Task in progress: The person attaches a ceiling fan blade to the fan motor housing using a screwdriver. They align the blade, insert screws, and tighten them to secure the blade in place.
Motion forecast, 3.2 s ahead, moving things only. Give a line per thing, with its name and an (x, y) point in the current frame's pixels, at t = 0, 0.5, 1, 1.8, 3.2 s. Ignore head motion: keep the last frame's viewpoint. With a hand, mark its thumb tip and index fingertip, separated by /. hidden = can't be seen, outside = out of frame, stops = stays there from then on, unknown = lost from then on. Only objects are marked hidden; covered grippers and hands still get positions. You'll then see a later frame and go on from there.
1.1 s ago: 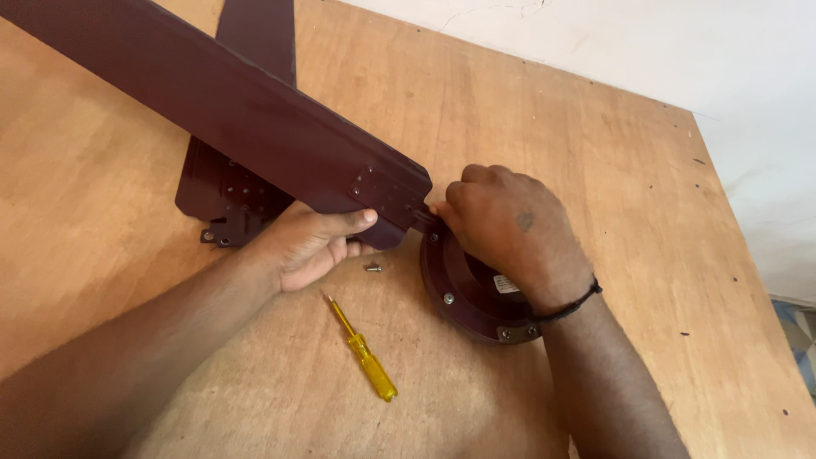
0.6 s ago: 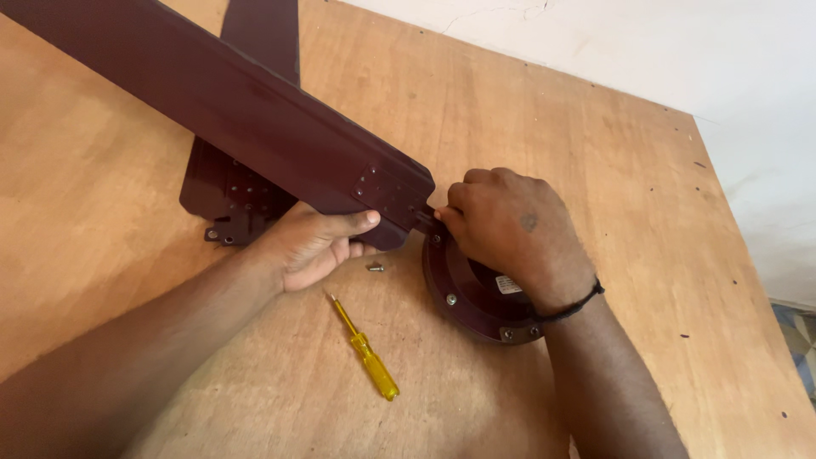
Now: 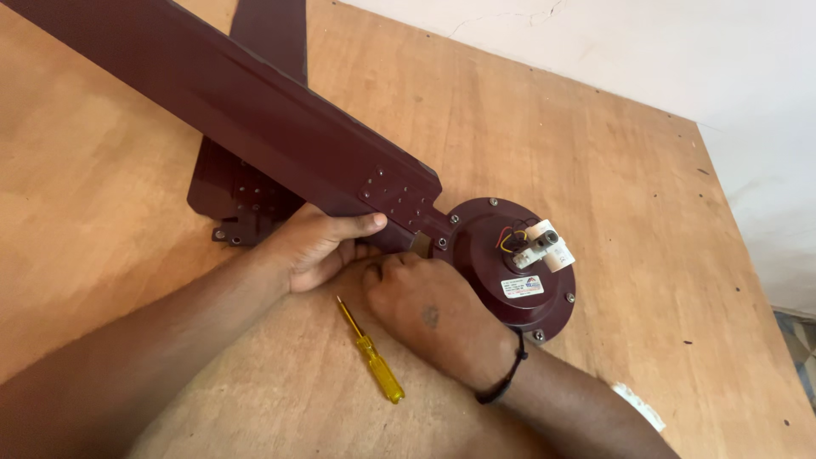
yellow screwdriver: (372, 354) (372, 354) (372, 354) (372, 354) (504, 193)
small silver screw: (411, 256) (442, 242) hidden hidden (449, 239)
right hand: (388, 295)/(389, 289) (462, 242)/(441, 234) (459, 242)/(441, 237) (434, 234)/(454, 233) (509, 205)/(509, 170)

